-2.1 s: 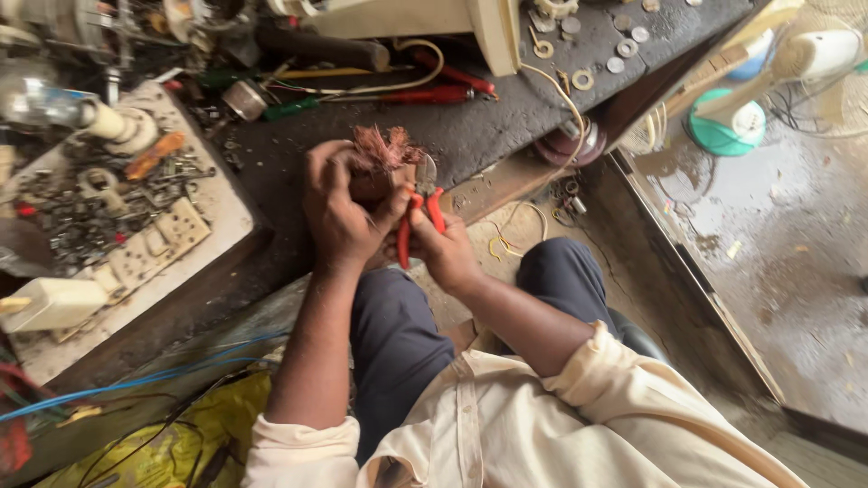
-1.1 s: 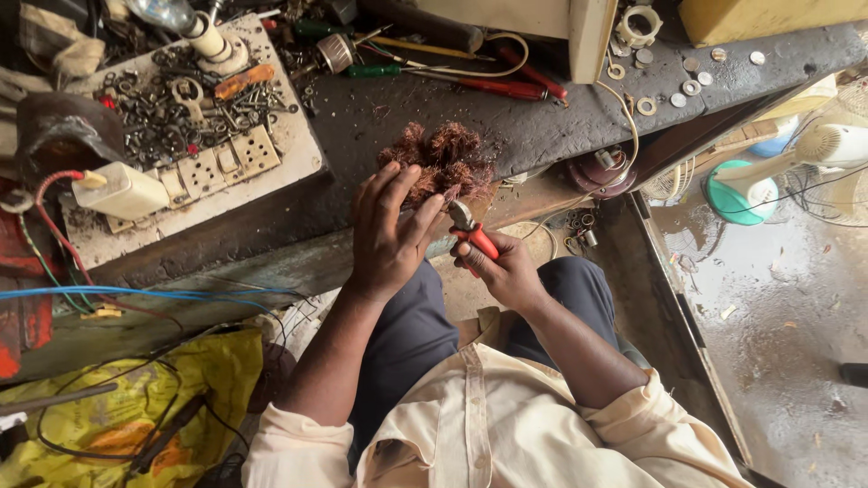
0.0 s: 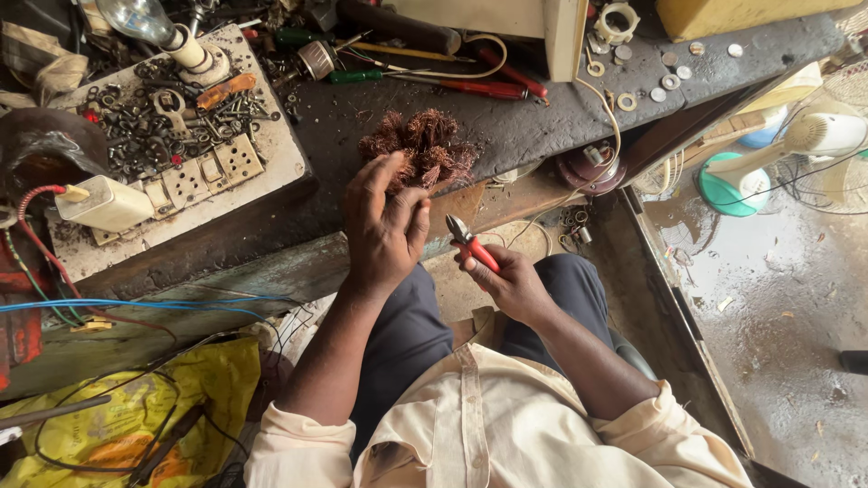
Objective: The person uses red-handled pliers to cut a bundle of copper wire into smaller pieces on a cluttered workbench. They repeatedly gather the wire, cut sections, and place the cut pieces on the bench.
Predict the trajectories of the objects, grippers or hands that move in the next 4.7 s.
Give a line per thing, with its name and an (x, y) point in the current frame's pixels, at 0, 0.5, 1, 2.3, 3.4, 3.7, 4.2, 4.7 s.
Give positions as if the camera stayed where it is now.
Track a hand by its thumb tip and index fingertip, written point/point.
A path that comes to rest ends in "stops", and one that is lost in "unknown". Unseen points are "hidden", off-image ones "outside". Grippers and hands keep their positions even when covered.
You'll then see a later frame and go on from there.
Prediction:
red-handled cutting pliers: (471, 247) (454, 225) (446, 215) (466, 311) (509, 343) (520, 347) (467, 259) (447, 241)
left hand: (427, 201)/(420, 192) (417, 198)/(417, 189) (419, 196)/(420, 189) (410, 191)/(407, 190) (391, 167)/(387, 165) (389, 166)/(385, 163) (380, 169)/(378, 170) (422, 165)/(413, 161)
right hand: (465, 264)/(459, 262) (449, 244)/(442, 238) (441, 232)/(434, 222) (454, 335)/(454, 328) (493, 368)/(490, 357) (501, 367)/(498, 353) (471, 306)/(458, 276) (449, 269)/(438, 238)

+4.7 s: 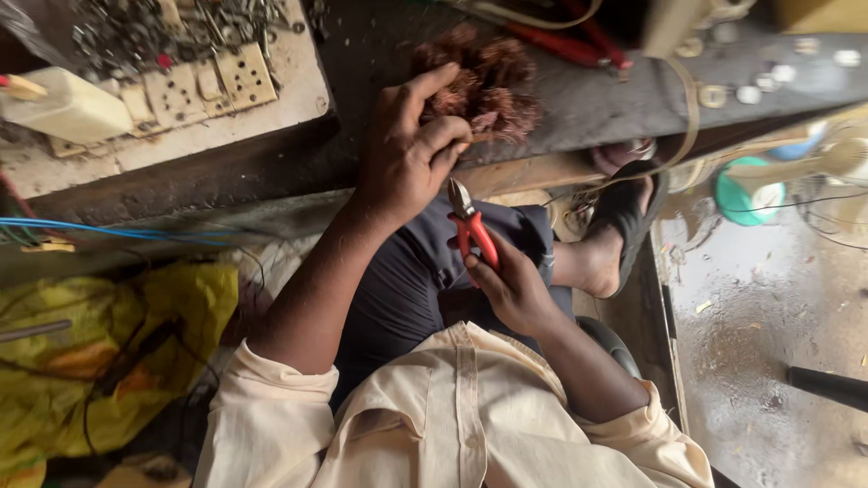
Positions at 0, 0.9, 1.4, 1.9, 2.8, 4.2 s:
red-handled cutting pliers: (472, 230) (488, 222) (497, 218) (493, 222) (495, 226) (484, 261)
bundle of copper wire windings: (477, 87) (477, 87) (477, 87) (477, 87) (477, 87) (485, 137)
left hand: (466, 142)/(459, 137) (457, 167)/(455, 151) (453, 167)/(458, 149) (452, 171)/(458, 156) (497, 121)/(473, 73) (513, 97)/(490, 95)
right hand: (469, 263)/(462, 224) (478, 246)/(486, 201) (501, 242)/(489, 227) (485, 241)/(472, 224) (483, 244)/(471, 230) (476, 274)/(469, 258)

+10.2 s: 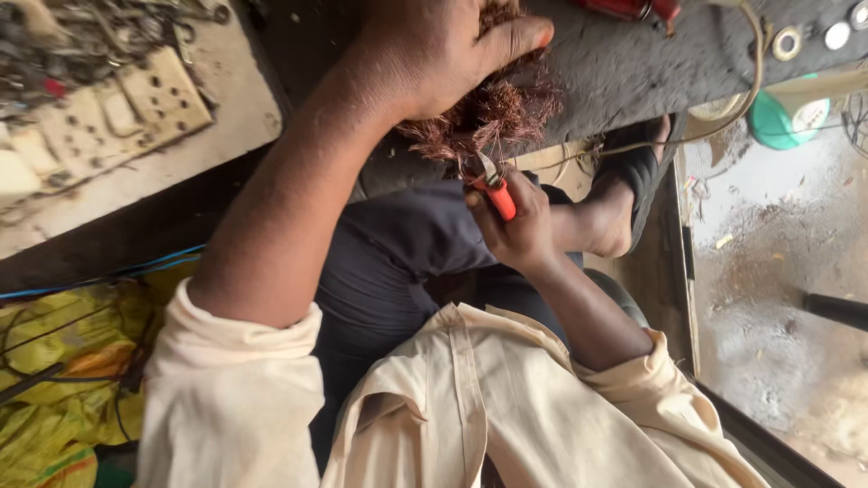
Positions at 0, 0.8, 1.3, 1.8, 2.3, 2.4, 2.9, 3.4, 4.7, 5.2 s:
red-handled cutting pliers: (495, 190) (498, 192) (499, 187) (496, 186) (507, 189) (511, 188) (516, 180) (507, 185) (500, 191) (496, 200)
right hand: (470, 190)/(478, 174) (490, 222)/(493, 189) (482, 205)/(488, 185) (480, 194)/(487, 166) (496, 215)/(497, 179) (501, 214)/(502, 180) (508, 206)/(506, 171) (481, 201)/(486, 185) (474, 217)/(474, 189) (492, 222)/(523, 161)

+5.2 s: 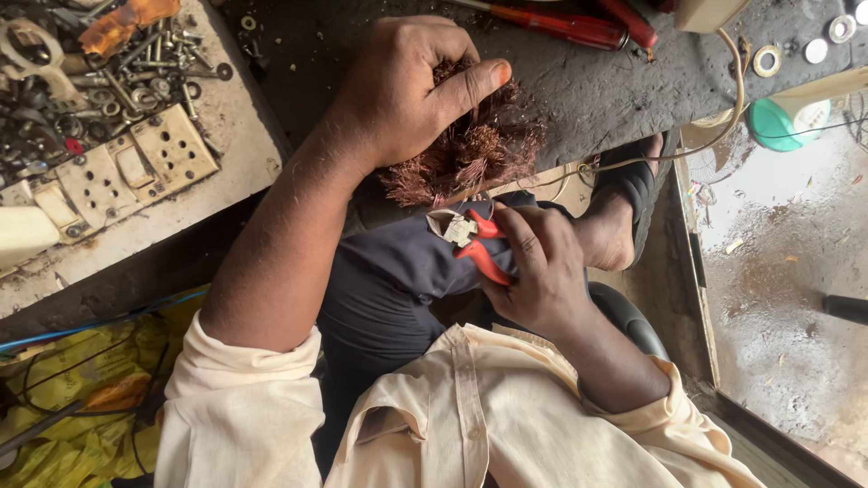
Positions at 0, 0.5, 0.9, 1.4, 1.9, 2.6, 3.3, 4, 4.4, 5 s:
red-handled cutting pliers: (477, 241) (469, 244) (502, 265) (511, 243) (510, 238) (516, 238) (473, 246) (506, 255) (510, 246) (507, 239)
left hand: (503, 70)/(471, 83) (499, 66)/(466, 80) (499, 72)/(460, 83) (513, 90)/(469, 89) (515, 89)/(470, 82) (514, 90)/(470, 84) (500, 88)/(472, 83) (503, 97)/(468, 96) stops
right hand: (476, 261)/(500, 205) (466, 276)/(468, 215) (492, 296)/(483, 259) (505, 280)/(498, 258) (510, 273)/(505, 233) (505, 268)/(500, 257) (459, 258)/(458, 240) (495, 279)/(497, 254) (496, 272)/(501, 260) (499, 268)/(503, 242)

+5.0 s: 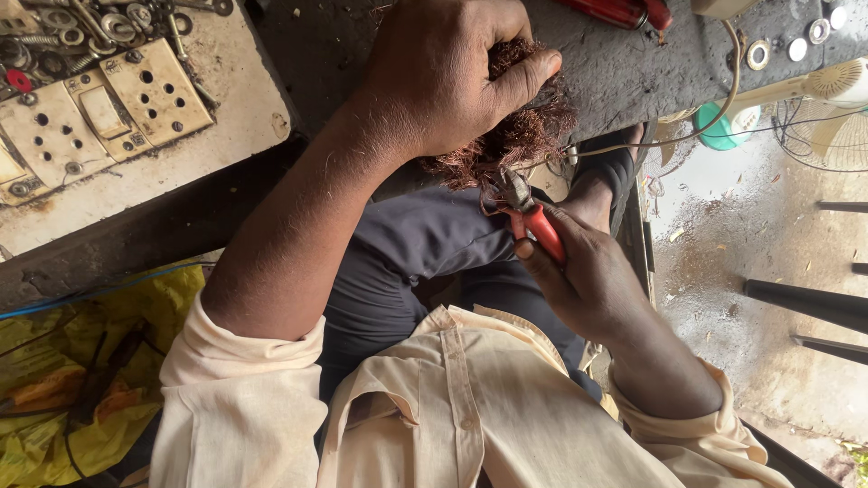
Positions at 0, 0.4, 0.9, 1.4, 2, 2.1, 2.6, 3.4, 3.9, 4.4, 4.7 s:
red-handled cutting pliers: (530, 218) (530, 220) (518, 223) (502, 222) (630, 174) (640, 141) (594, 61) stops
bundle of copper wire windings: (507, 127) (511, 127) (502, 129) (505, 131) (495, 118) (491, 111) (491, 105) (494, 98) (495, 105) (501, 103) (505, 103)
left hand: (545, 65)/(510, 55) (550, 67)/(514, 58) (547, 65)/(512, 64) (531, 69)/(513, 54) (534, 43)/(503, 47) (532, 33)/(505, 35) (534, 28)/(506, 27) (539, 30)/(505, 32) (543, 41)/(504, 41) (538, 39)/(504, 38) (545, 39)/(509, 35)
right hand: (519, 247)/(522, 221) (516, 246)/(520, 228) (493, 243)/(495, 227) (477, 215)/(481, 194) (600, 212)/(649, 170) (608, 182)/(658, 132) (509, 174)/(546, 145) (496, 153)/(509, 132) (547, 120)/(557, 113) (562, 195)/(593, 167) (506, 212)/(507, 165)

